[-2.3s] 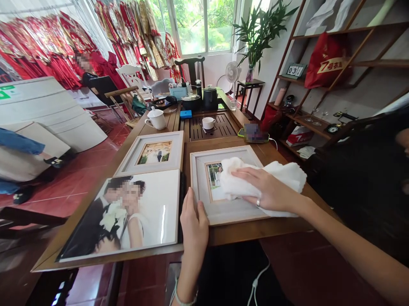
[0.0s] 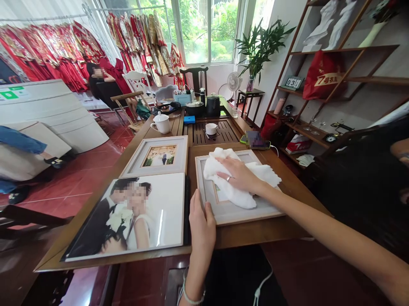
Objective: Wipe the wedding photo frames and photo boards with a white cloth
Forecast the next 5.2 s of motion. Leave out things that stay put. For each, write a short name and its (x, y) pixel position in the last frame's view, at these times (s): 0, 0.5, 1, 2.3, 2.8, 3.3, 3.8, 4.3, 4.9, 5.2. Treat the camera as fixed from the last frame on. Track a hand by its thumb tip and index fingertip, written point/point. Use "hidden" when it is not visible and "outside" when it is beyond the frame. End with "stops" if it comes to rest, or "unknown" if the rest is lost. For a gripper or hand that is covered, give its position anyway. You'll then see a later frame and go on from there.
white cloth: (236, 178) (247, 205) (223, 175) (221, 171) (235, 198) (289, 211) (265, 179) (258, 169) (275, 188) (256, 162)
left hand: (205, 202)/(200, 189) (198, 199)/(198, 189) (205, 201)/(199, 186) (198, 175)/(194, 169) (178, 175)/(187, 169) (206, 186)/(199, 169) (205, 187)/(202, 169) (204, 187)/(201, 170) (205, 187)/(204, 171) (205, 188)/(206, 173)
right hand: (217, 173)/(213, 158) (234, 220)/(219, 193) (209, 169)/(206, 153) (209, 165)/(205, 151) (220, 199)/(206, 187) (285, 215)/(261, 204) (250, 172)/(244, 160) (242, 167)/(235, 156) (262, 182)/(256, 166) (242, 154)/(240, 142)

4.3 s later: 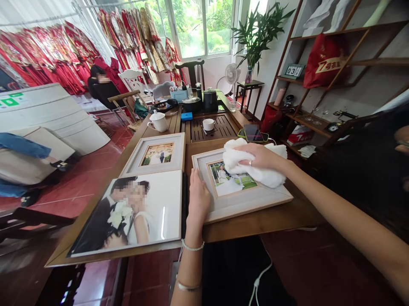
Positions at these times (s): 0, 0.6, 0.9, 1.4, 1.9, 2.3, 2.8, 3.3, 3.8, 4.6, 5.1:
white cloth: (254, 162) (271, 181) (253, 156) (254, 167) (283, 207) (254, 164) (250, 181) (265, 207) (243, 162) (264, 212) (243, 170)
left hand: (202, 182)/(198, 167) (203, 183)/(201, 167) (203, 184)/(203, 169) (201, 183)/(203, 169) (202, 183)/(204, 168) (202, 184)/(207, 171) (202, 184)/(207, 171) (202, 184)/(207, 169) (203, 186)/(209, 170) (203, 184)/(199, 168) (203, 184)/(200, 168)
right hand: (239, 162)/(231, 151) (258, 176)/(252, 160) (238, 149)/(237, 136) (236, 166)/(229, 154) (273, 208)/(259, 193) (239, 158)/(237, 144) (233, 186)/(223, 172) (250, 225)/(233, 201) (223, 152)/(225, 140) (250, 228)/(235, 218) (222, 166)/(219, 156)

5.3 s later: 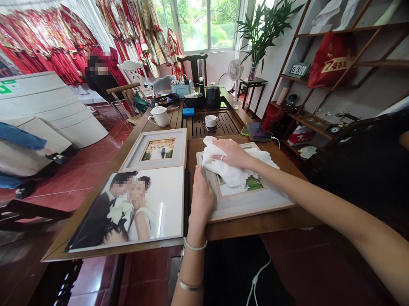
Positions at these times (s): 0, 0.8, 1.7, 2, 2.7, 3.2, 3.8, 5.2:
white cloth: (233, 163) (250, 200) (225, 176) (244, 195) (295, 207) (291, 196) (259, 154) (262, 163)
left hand: (206, 181)/(202, 166) (191, 168)/(192, 164) (192, 169)/(192, 161) unknown
right hand: (212, 156)/(209, 146) (229, 215)/(217, 207) (203, 159)/(203, 157) (215, 197)/(210, 193) (288, 208)/(270, 195) (275, 200)/(269, 179) (244, 146)/(240, 132) (248, 157)/(241, 142)

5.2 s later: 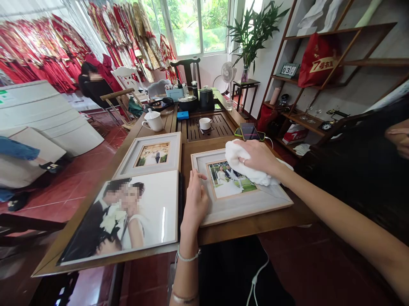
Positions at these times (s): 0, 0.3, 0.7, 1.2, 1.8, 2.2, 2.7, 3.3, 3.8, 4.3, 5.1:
white cloth: (254, 163) (247, 157) (262, 188) (279, 200) (247, 165) (246, 169) (263, 211) (240, 160) (233, 178) (254, 209) (217, 160)
left hand: (201, 190)/(207, 178) (201, 190)/(206, 176) (200, 190)/(207, 179) (200, 189)/(203, 169) (201, 192)/(208, 179) (201, 185)/(202, 172) (199, 186)/(200, 171) (200, 187)/(206, 176) (201, 186)/(200, 172) stops
right hand: (241, 158)/(234, 144) (234, 152)/(227, 140) (243, 188)/(228, 177) (269, 201)/(248, 188) (225, 164)/(219, 145) (236, 178)/(223, 157) (269, 221)/(232, 205) (228, 156)/(221, 141) (221, 181)/(208, 168) (248, 217)/(222, 207) (209, 158)/(204, 144)

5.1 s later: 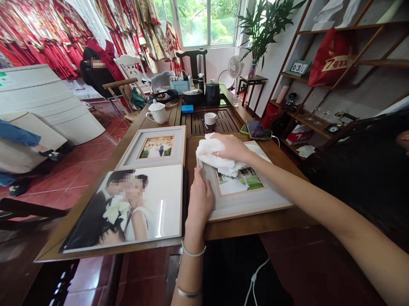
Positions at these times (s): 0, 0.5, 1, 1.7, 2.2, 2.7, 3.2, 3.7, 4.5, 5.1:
white cloth: (223, 156) (223, 176) (254, 209) (275, 179) (266, 174) (282, 198) (271, 166) (256, 147) (290, 210) (272, 170)
left hand: (205, 179)/(203, 166) (201, 173)/(197, 168) (193, 174)/(200, 166) (208, 181)/(206, 171) (206, 180)/(207, 170) stops
right hand: (215, 154)/(210, 139) (215, 175)/(207, 167) (243, 218)/(222, 203) (272, 173)/(249, 163) (253, 183)/(243, 161) (280, 201)/(259, 186) (269, 167)/(257, 152) (241, 150)/(240, 132) (272, 206)/(253, 188) (256, 166)/(254, 148)

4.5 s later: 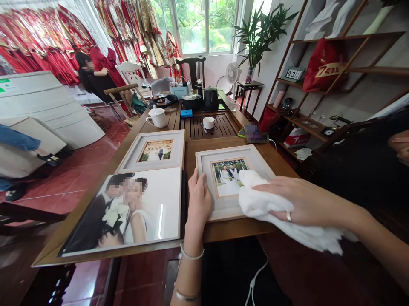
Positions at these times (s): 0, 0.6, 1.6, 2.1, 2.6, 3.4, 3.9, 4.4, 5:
white cloth: (286, 211) (268, 172) (264, 189) (274, 208) (255, 162) (252, 187) (261, 203) (254, 171) (235, 159)
right hand: (269, 208)/(250, 190) (253, 169)/(251, 151) (245, 204)/(233, 178) (261, 211)/(245, 188) (237, 156)/(234, 144) (236, 193)/(224, 180) (250, 215)/(234, 198) (233, 170)/(228, 159) (218, 153)/(215, 143)

